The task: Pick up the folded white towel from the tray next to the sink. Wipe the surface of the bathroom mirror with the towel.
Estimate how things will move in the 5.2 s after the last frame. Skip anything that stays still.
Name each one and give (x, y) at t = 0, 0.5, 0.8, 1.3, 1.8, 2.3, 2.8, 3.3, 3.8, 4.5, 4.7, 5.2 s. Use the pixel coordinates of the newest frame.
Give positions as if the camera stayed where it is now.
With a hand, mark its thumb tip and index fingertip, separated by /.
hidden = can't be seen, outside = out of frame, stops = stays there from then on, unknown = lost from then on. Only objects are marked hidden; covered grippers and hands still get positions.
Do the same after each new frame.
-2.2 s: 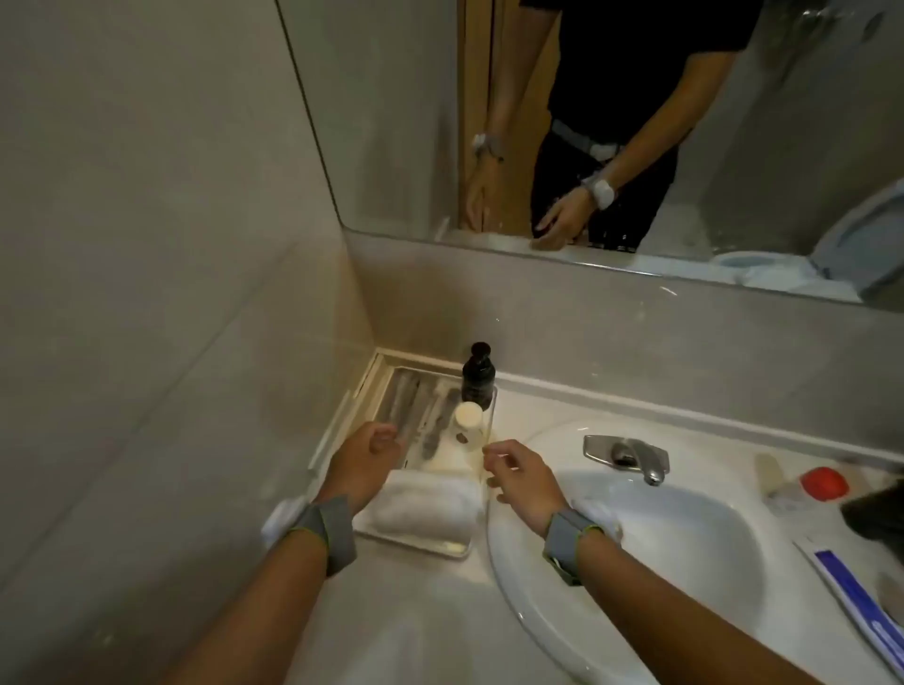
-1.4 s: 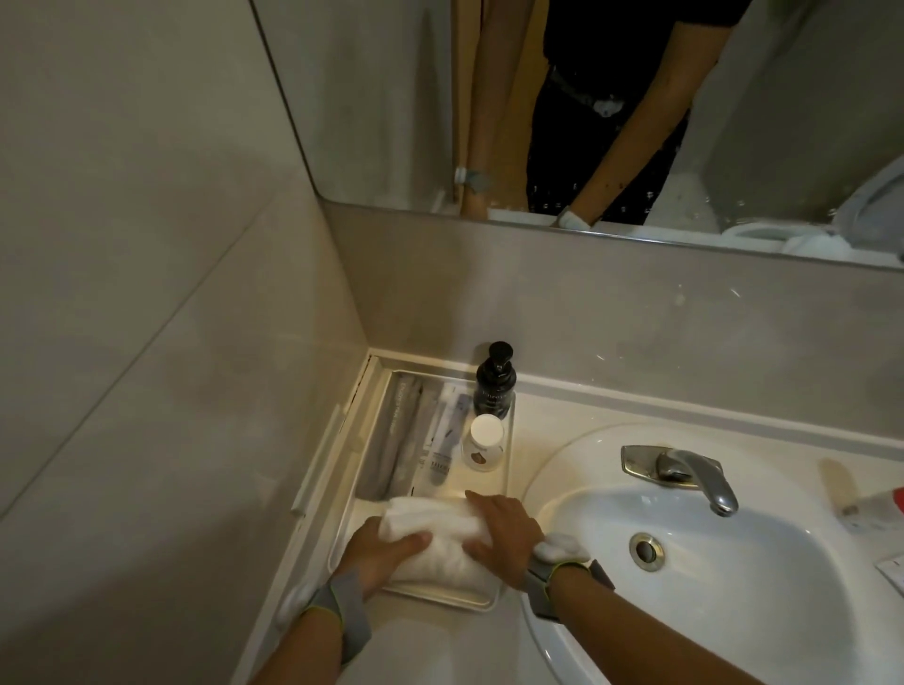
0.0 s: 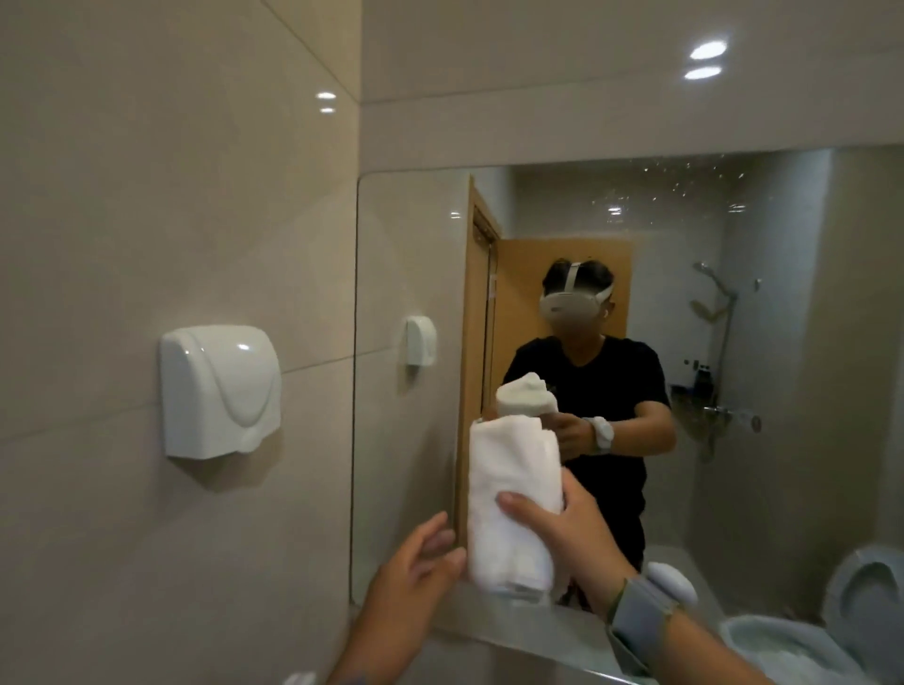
folded white towel: (513, 503) (436, 334) (431, 264) (453, 181) (387, 207) (382, 233) (382, 304) (381, 390) (377, 447) (385, 477) (386, 497) (397, 559)
left hand: (456, 560)/(445, 521) (446, 359)/(438, 336) (431, 307)/(445, 300) (402, 371)/(378, 320) (380, 469)/(358, 427) (376, 487)/(357, 432) (371, 491)/(358, 436) (359, 480)/(349, 433) (373, 469)/(348, 435) (382, 496)/(363, 457) (382, 519)/(361, 481) (378, 591)/(358, 556)
right hand: (498, 497)/(515, 465) (439, 324)/(464, 293) (399, 289)/(453, 256) (464, 173)/(483, 146) (378, 229)/(358, 186) (363, 260)/(353, 206) (369, 321)/(354, 281) (371, 404)/(356, 370) (373, 470)/(352, 435) (382, 498)/(365, 466) (381, 520)/(364, 488) (391, 591)/(356, 566)

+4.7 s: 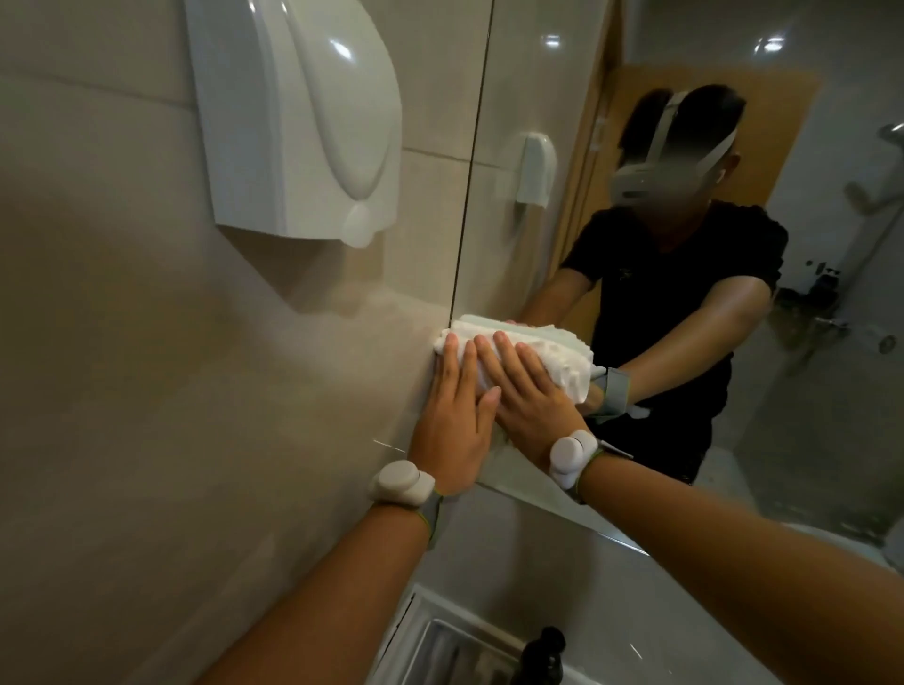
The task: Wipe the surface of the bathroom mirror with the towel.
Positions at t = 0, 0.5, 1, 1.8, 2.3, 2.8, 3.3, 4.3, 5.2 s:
folded white towel: (511, 363) (503, 435) (527, 460) (527, 446) (530, 448) (587, 466) (657, 490) (758, 517) (788, 535)
left hand: (495, 388)/(467, 340) (475, 464)/(450, 422) (490, 415)/(495, 362) (588, 402)/(593, 285) (587, 397)/(595, 284) (589, 401)/(597, 285) (591, 402)/(597, 287) outside outside
right hand: (487, 389)/(472, 348) (485, 465)/(449, 434) (518, 520)/(502, 500) (471, 511)/(475, 460) (529, 518)/(494, 455) (585, 523)/(550, 462) (654, 545)/(614, 485) (716, 557)/(709, 482) (746, 588)/(743, 520)

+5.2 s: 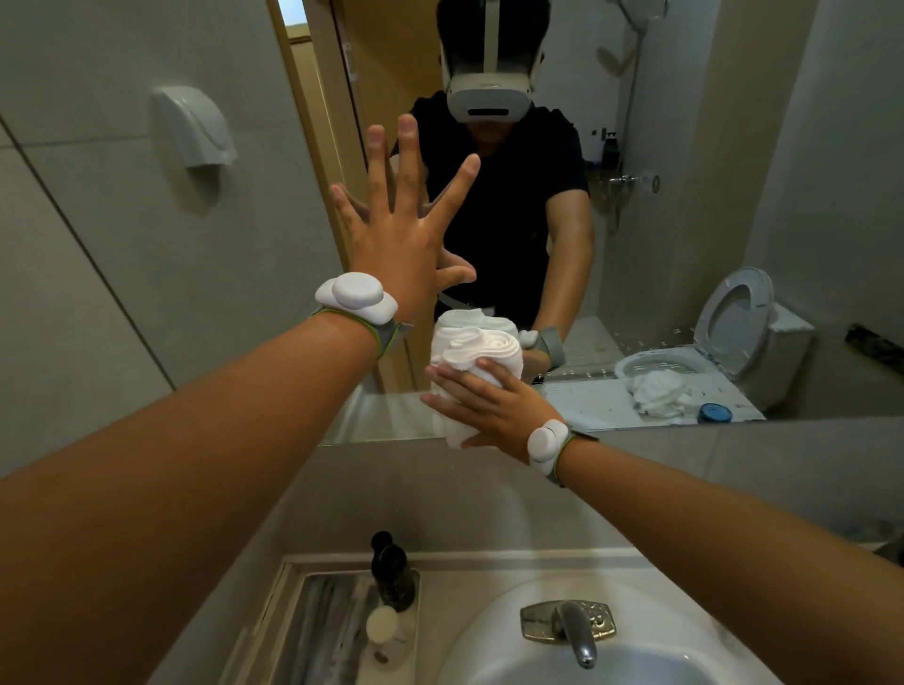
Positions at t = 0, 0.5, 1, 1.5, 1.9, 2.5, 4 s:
folded white towel: (475, 379) (543, 367) (614, 366) (664, 363) (699, 366) (761, 366) outside
left hand: (480, 275)/(466, 153) (481, 276)/(467, 152) (476, 279)/(470, 157) (646, 283)/(709, 147) (643, 295)/(717, 159) (646, 294)/(716, 164) (738, 280)/(866, 155)
right hand: (466, 432)/(430, 383) (535, 419)/(504, 368) (602, 416)/(574, 366) (648, 412)/(625, 365) (681, 415)/(659, 367) (742, 411)/(721, 364) (894, 404)/(887, 352)

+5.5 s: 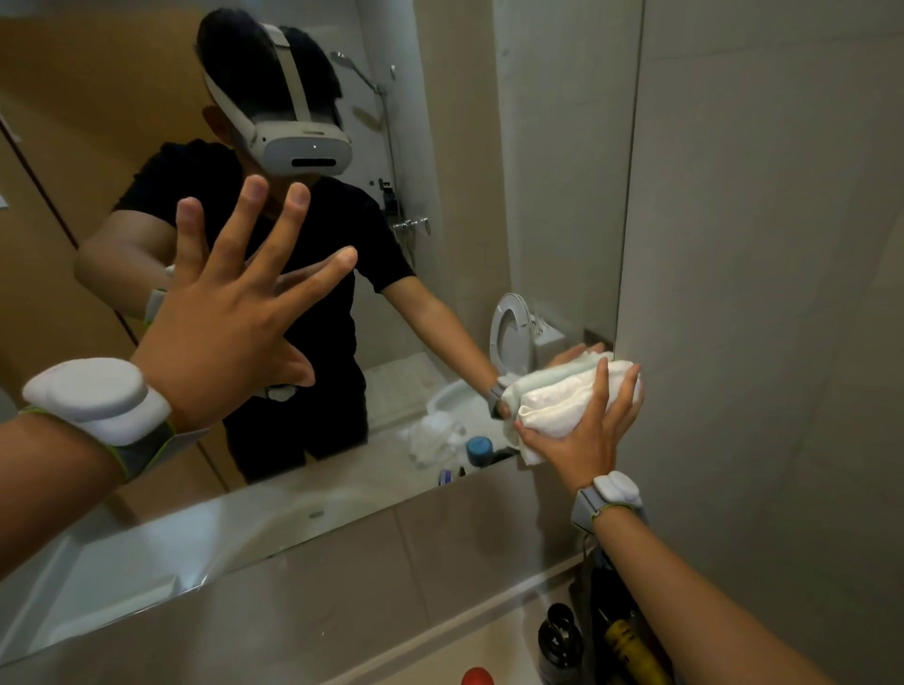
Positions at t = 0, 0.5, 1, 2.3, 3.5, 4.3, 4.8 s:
folded white towel: (575, 403) (575, 353) (567, 286) (578, 42) outside outside outside
left hand: (312, 370)/(338, 243) (314, 378)/(340, 249) (310, 392)/(340, 252) (299, 423)/(344, 270) (283, 285)/(295, 92) (292, 258)/(253, 29) (283, 298)/(282, 108)
right hand: (518, 412)/(602, 363) (510, 367)/(602, 311) (497, 297)/(598, 234) (478, 33)/outside outside outside outside

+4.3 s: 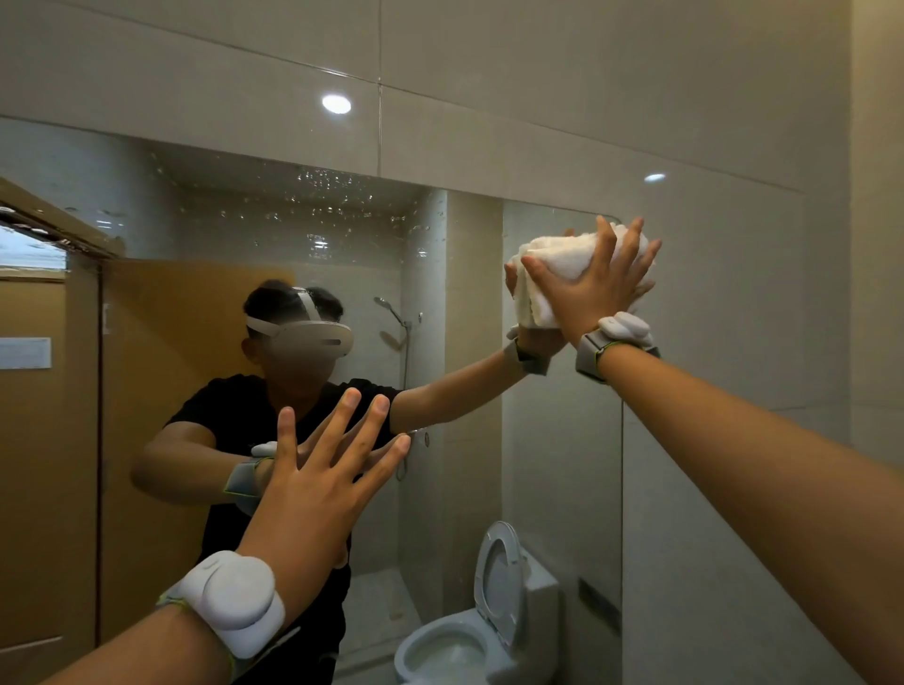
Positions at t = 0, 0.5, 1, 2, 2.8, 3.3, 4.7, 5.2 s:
folded white towel: (582, 271) (584, 254) (583, 251) (528, 276) (496, 237) (434, 230) (240, 204) (174, 206)
left hand: (360, 552)/(392, 420) (348, 594)/(384, 440) (363, 545)/(393, 423) (358, 536)/(394, 422) (116, 552)/(187, 390) (146, 533)/(192, 386) outside/(14, 361) outside
right hand: (524, 253)/(603, 220) (580, 213)/(651, 197) (583, 227)/(634, 206) (506, 272)/(538, 221) (460, 233)/(498, 176) (396, 217)/(433, 162) (194, 204)/(223, 132) (112, 204)/(151, 130)

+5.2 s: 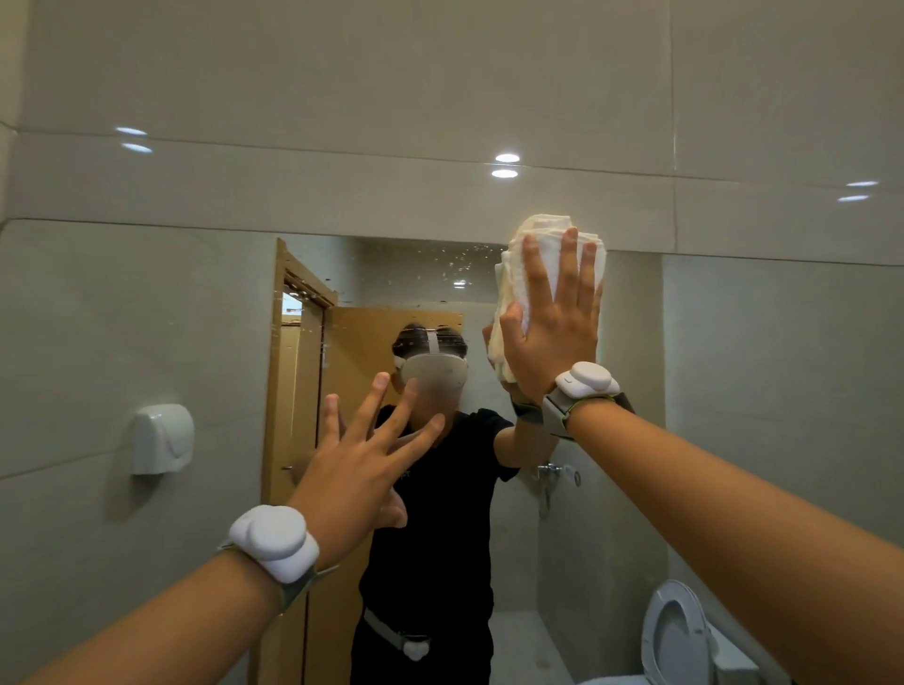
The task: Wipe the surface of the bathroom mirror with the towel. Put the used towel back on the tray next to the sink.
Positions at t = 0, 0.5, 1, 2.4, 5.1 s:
folded white towel: (552, 294) (486, 290) (428, 281) (207, 270) outside
left hand: (409, 522)/(438, 410) (403, 511)/(436, 409) (276, 538)/(303, 432) (198, 530)/(197, 432) outside
right hand: (515, 296)/(539, 242) (448, 296)/(469, 236) (389, 289)/(407, 228) (162, 289)/(167, 213) outside

